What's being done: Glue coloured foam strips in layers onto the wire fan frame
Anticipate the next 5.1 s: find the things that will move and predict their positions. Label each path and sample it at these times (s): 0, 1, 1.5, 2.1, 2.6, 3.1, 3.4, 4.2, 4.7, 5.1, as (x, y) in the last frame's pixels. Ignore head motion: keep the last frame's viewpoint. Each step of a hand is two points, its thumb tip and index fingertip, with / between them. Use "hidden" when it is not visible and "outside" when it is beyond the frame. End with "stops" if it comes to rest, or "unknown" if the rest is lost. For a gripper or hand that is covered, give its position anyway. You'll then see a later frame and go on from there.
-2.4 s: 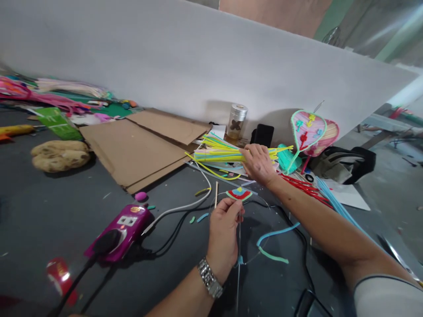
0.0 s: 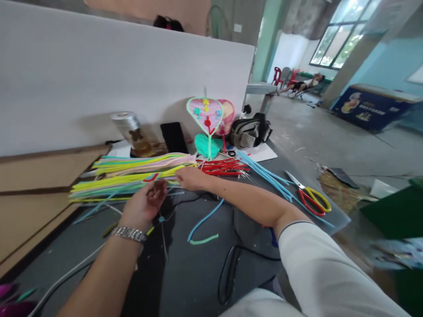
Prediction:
wire fan frame with rainbow layers: (159, 203) (150, 210) outside (177, 280) (171, 306) outside outside outside stops
long light green strip: hidden hidden hidden (257, 245) (223, 256) (138, 305) (142, 309) (172, 300) (170, 300) (167, 302)
left hand: (157, 185)/(158, 180) (137, 184)/(134, 185) outside/(121, 302) outside/(176, 283) (137, 286)/(139, 281) outside/(130, 310) outside/(133, 314) outside outside outside

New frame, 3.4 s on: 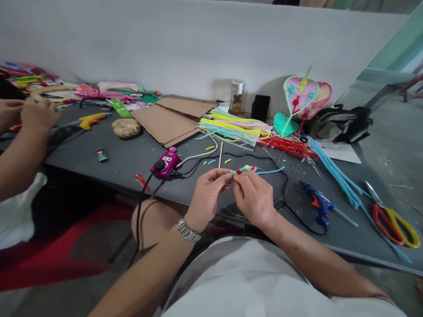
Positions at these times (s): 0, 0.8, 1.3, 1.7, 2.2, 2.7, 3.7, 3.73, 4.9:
wire fan frame with rainbow layers: (246, 187) (242, 192) (243, 191) (242, 192) (240, 191) (238, 191) (238, 191) (238, 191) (232, 194)
long light green strip: (237, 174) (247, 183) (247, 182) (245, 182) (240, 180) (238, 181) (235, 180) (235, 180) (249, 191)
left hand: (236, 173)/(232, 174) (232, 172)/(228, 177) (235, 171)/(230, 177) (232, 172)/(228, 177) (231, 172)/(226, 179) (232, 173)/(225, 179) (228, 172)/(223, 171) (227, 172)/(223, 172) (220, 179)/(218, 180)
right hand: (237, 180)/(232, 186) (253, 186)/(246, 188) (236, 183)/(239, 162) (239, 184)/(237, 173) (242, 182)/(235, 176) (243, 183)/(233, 177) (241, 182)/(232, 175) (241, 182)/(232, 174) (239, 185)/(237, 181)

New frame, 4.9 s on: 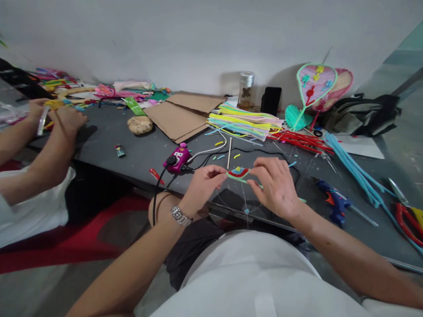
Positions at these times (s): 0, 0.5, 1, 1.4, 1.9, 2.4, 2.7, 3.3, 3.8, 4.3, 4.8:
wire fan frame with rainbow layers: (242, 189) (243, 191) (243, 191) (243, 190) (244, 189) (242, 187) (243, 187) (241, 188) (236, 186) stops
long light green strip: (259, 186) (265, 188) (267, 190) (270, 188) (280, 168) (272, 170) (270, 177) (269, 186) (273, 178) (275, 164) (266, 174)
left hand: (230, 174)/(228, 175) (231, 177)/(229, 176) (232, 177)/(228, 180) (235, 177)/(230, 177) (236, 174)/(230, 177) (242, 184)/(241, 181) (245, 176)/(242, 180) (241, 175)/(238, 181) (238, 172)/(236, 181) (237, 172)/(235, 179) (235, 171)/(233, 179)
right hand: (249, 180)/(248, 176) (248, 187)/(244, 187) (252, 185)/(246, 186) (254, 182)/(247, 184) (250, 173)/(253, 176) (249, 172)/(253, 178) (251, 175)/(254, 179) (244, 179)/(244, 183) (241, 173)/(244, 178) (237, 168)/(242, 175) (253, 170)/(253, 176)

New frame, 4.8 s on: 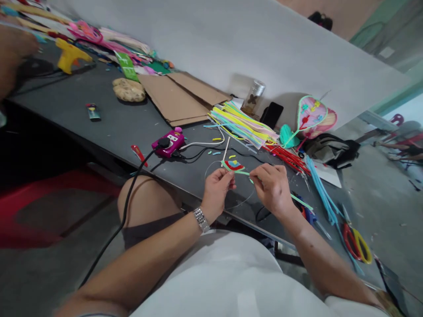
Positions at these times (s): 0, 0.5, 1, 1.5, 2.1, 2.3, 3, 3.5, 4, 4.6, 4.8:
wire fan frame with rainbow layers: (231, 183) (233, 185) (239, 190) (254, 192) (290, 157) (261, 153) (231, 175) (230, 185) (231, 186) (228, 186) (227, 185)
long light green strip: (264, 180) (269, 172) (263, 186) (268, 191) (331, 205) (329, 207) (236, 204) (196, 183) (207, 197) (202, 208) (219, 219)
blue hot glue gun: (307, 214) (307, 214) (307, 214) (307, 214) (307, 214) (307, 214) (307, 214) (310, 213) (288, 195) (253, 166) (250, 166)
left hand: (237, 171)/(231, 179) (244, 175)/(233, 184) (249, 184)/(239, 191) (261, 188)/(247, 197) (287, 160)/(268, 151) (252, 163)/(243, 160) (218, 174)/(212, 172) (216, 178)/(212, 175) (215, 177)/(215, 175) stops
right hand: (252, 174)/(251, 180) (255, 173)/(250, 175) (258, 187)/(256, 186) (273, 198)/(265, 190) (304, 185)/(300, 193) (268, 197)/(258, 202) (253, 211)/(255, 207) (304, 216)/(309, 217) unknown

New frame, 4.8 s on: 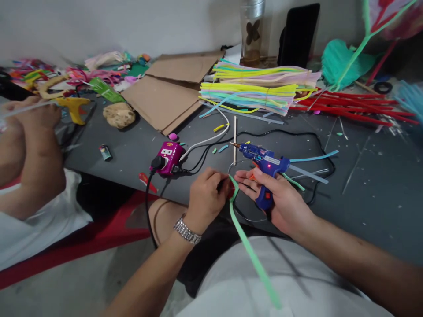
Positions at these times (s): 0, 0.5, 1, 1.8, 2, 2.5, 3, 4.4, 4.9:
wire fan frame with rainbow layers: (248, 187) (248, 186) (249, 186) (248, 186) (249, 185) (246, 185) (249, 189) (255, 181) (254, 181)
long light green strip: (246, 240) (233, 246) (241, 248) (243, 249) (248, 237) (275, 241) (279, 253) (282, 273) (272, 275)
blue hot glue gun: (266, 169) (266, 169) (267, 170) (263, 172) (260, 175) (263, 176) (268, 182) (267, 210) (267, 208)
left hand: (226, 180)/(228, 180) (227, 177)/(226, 182) (226, 178)/(226, 183) (227, 177)/(226, 180) (230, 180)/(227, 178) (231, 179)/(228, 176) (236, 187)/(230, 182) (231, 192)/(226, 187) (230, 191)/(225, 187)
right hand: (251, 168)/(250, 170) (251, 168)/(247, 171) (250, 170)/(245, 175) (246, 174)/(243, 178) (242, 179)/(239, 181) (244, 181)/(239, 183) (248, 187)/(244, 190) (248, 217)/(258, 225) (249, 215)/(256, 221)

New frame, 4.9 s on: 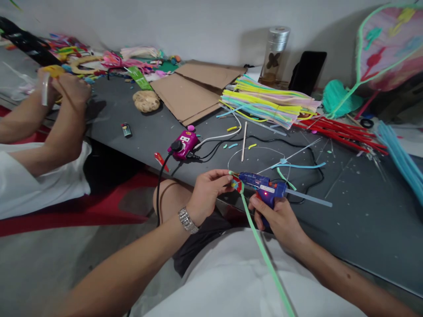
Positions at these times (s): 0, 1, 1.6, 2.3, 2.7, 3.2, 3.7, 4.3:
long light green strip: (261, 245) (261, 247) (264, 247) (264, 243) (270, 219) (265, 200) (257, 214) (268, 219)
blue hot glue gun: (266, 190) (266, 190) (266, 191) (288, 189) (279, 199) (265, 196) (258, 199) (257, 202)
left hand: (237, 176)/(232, 175) (237, 178)/(232, 176) (237, 178)/(232, 176) (233, 173)/(229, 172) (231, 173)/(228, 173) (233, 179)/(233, 184) stops
right hand: (251, 195)/(253, 205) (250, 197)/(253, 209) (250, 198)/(254, 210) (268, 196)/(266, 197) (267, 207)/(272, 208) (262, 204)/(269, 211) (265, 205)/(264, 209) (269, 205)/(265, 209)

